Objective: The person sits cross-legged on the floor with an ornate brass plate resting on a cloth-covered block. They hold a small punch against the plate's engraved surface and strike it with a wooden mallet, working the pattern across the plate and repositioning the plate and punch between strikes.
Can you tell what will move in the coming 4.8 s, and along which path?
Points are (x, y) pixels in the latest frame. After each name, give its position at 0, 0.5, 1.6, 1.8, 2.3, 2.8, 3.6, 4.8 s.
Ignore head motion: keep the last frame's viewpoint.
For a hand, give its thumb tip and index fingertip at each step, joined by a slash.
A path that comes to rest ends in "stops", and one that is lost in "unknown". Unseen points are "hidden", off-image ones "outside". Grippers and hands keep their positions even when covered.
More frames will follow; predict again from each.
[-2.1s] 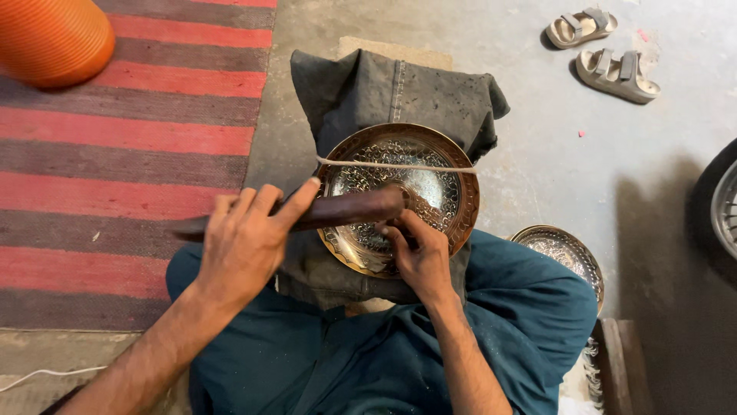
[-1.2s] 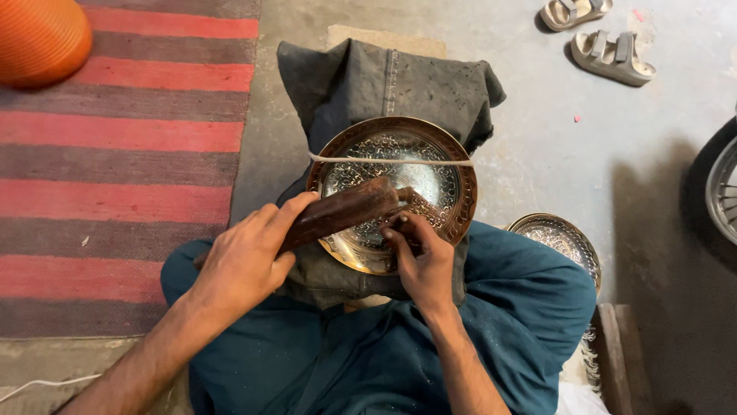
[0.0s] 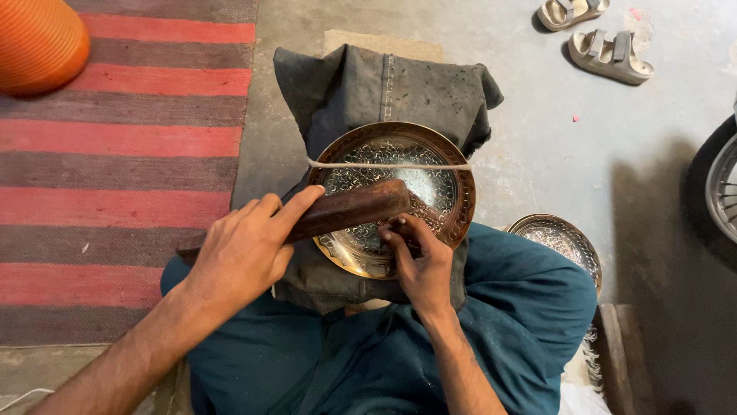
dark wooden mallet stick: (302, 221) (291, 220) (314, 211) (314, 210) (290, 214) (310, 210) (301, 215) (299, 214)
left hand: (282, 243)/(313, 180) (295, 231)/(328, 175) (292, 224)/(323, 177) (290, 225)/(324, 177) (292, 222)/(322, 174) (285, 242)/(307, 182) (290, 229)/(333, 177) (307, 225)/(343, 177)

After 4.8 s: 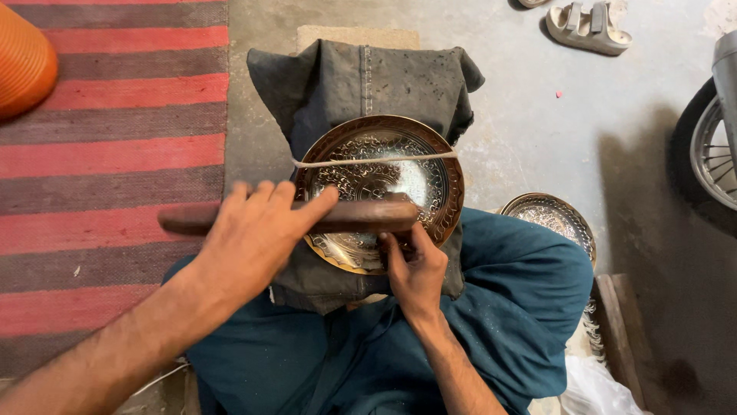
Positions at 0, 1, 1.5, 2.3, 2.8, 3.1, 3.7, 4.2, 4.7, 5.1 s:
dark wooden mallet stick: (290, 218) (289, 208) (288, 205) (299, 210) (252, 271) (280, 253) (296, 215) (266, 235) (293, 227) (293, 225)
small metal punch: hidden hidden (395, 232) (409, 228) (379, 221) (381, 219) (377, 217) (378, 225) (374, 222) (375, 220)
left hand: (300, 228)/(332, 176) (297, 220)/(325, 172) (287, 213)/(322, 173) (272, 247)/(284, 189) (269, 297)/(249, 260) (275, 284)/(267, 226) (279, 253)/(288, 183) (262, 241)/(296, 187) (268, 240)/(296, 186) (269, 241)/(297, 185)
right hand: (384, 233)/(391, 217) (385, 232)/(391, 215) (384, 233)/(388, 216) (409, 224)/(409, 209) (375, 231)/(374, 213) stops

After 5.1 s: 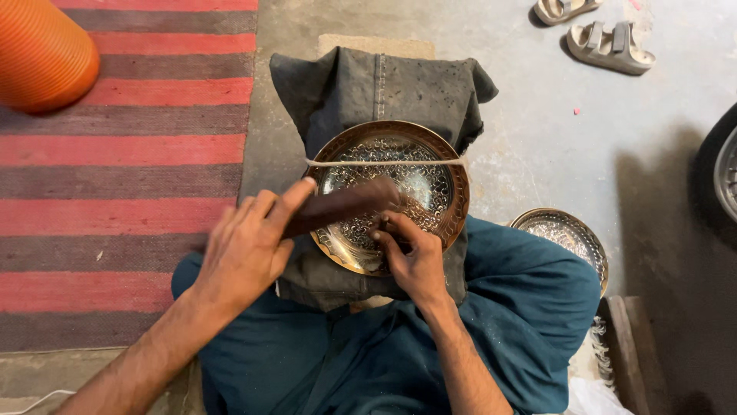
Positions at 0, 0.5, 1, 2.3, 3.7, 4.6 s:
dark wooden mallet stick: (302, 216) (284, 222) (282, 216) (315, 379) (335, 346) (335, 346)
white holding cord: (387, 163) (387, 163) (387, 163) (387, 163) (387, 152) (401, 156)
left hand: (279, 235)/(309, 182) (281, 233)/(307, 180) (276, 231)/(306, 181) (303, 401)/(313, 361) (323, 170)/(314, 156) (330, 153)/(328, 140)
right hand: (380, 235)/(381, 215) (381, 235)/(380, 216) (383, 233)/(384, 213) (385, 262)/(394, 231) (463, 154)/(453, 161) (483, 155)/(468, 175)

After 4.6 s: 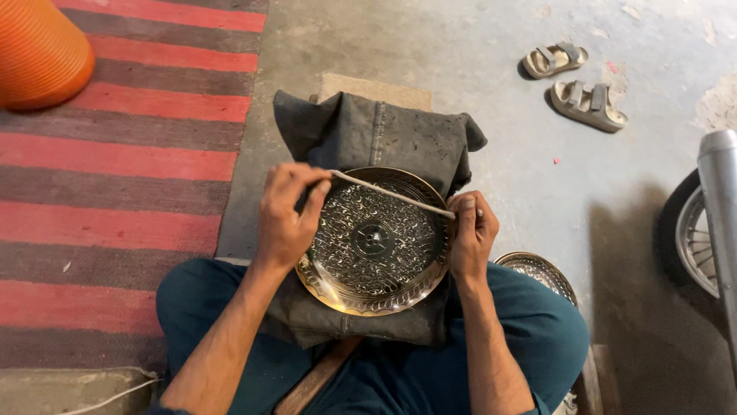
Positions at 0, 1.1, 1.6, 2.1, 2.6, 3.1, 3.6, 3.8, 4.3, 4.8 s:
dark wooden mallet stick: (313, 380) (313, 380) (313, 380) (328, 386) outside (257, 338) (272, 303) (267, 309) (263, 307) (268, 302)
small metal punch: hidden hidden hidden (416, 303) (361, 270) (348, 266) (348, 266) (349, 264) (349, 260) (353, 258)
white holding cord: (391, 194) (375, 215) (384, 218) stops
left hand: (321, 183)/(320, 170) (295, 192)/(302, 211) (275, 211)/(280, 211) (339, 397)/(343, 348) outside/(208, 391) (272, 371)/(252, 324) (276, 339)/(265, 267) (270, 334)/(270, 268) (260, 339)/(255, 275) (266, 335)/(267, 264)
right hand: (469, 196)/(453, 213) (461, 166)/(451, 196) (476, 209)/(477, 223) (425, 296)/(419, 280) (364, 288)/(356, 270) (356, 279)/(349, 258) (355, 276)/(346, 256) (355, 278)/(343, 262) (355, 273)/(347, 252) (354, 273)/(349, 249)

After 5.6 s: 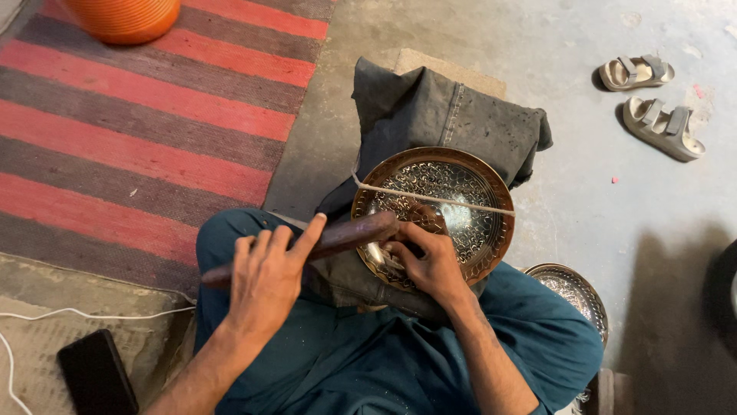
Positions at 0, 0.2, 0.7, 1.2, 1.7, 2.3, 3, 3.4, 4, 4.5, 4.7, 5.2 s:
dark wooden mallet stick: (302, 250) (301, 249) (309, 243) (302, 250) (300, 248) (310, 244) (332, 215) (322, 223) (318, 225) (315, 218) (315, 218) (330, 209)
small metal punch: (390, 235) (390, 235) (390, 235) hidden hidden (405, 232) (403, 234) (404, 231) hidden hidden hidden (403, 233)
left hand: (300, 265)/(318, 212) (300, 264)/(316, 211) (299, 266)/(313, 213) (300, 264)/(306, 211) (293, 259)/(307, 210) (298, 273)/(308, 214) (303, 231)/(340, 186) (298, 252)/(322, 190) (307, 243)/(334, 186) (299, 225)/(334, 186) (300, 226)/(333, 189) (306, 228)/(330, 186)
right hand: (389, 247)/(389, 227) (391, 246)/(389, 225) (390, 247)/(387, 224) (390, 246)/(386, 222) (388, 247)/(384, 223) (401, 245)/(404, 226) stops

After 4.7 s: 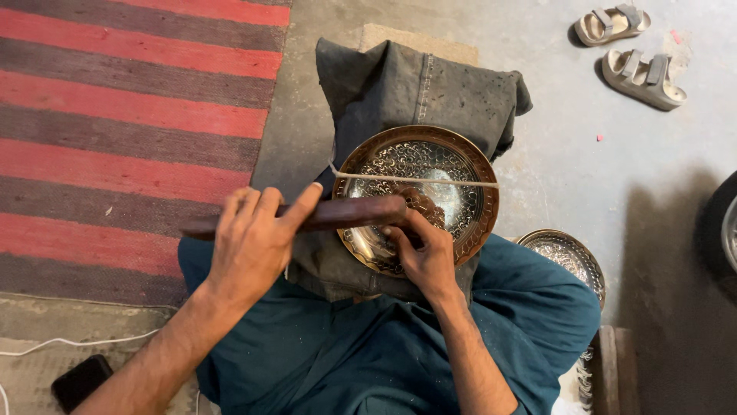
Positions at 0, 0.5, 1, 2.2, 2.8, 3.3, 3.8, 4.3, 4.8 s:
dark wooden mallet stick: (295, 218) (308, 207) (293, 216) (321, 206) (310, 204) (307, 214) (307, 209) (313, 208) (302, 206)
left hand: (286, 226)/(314, 183) (292, 227)/(310, 181) (287, 223)/(314, 183) (301, 237)/(322, 171) (288, 232)/(312, 172) (298, 226)/(330, 170) (292, 216)/(325, 172) (296, 221)/(322, 171) (291, 216)/(325, 172)

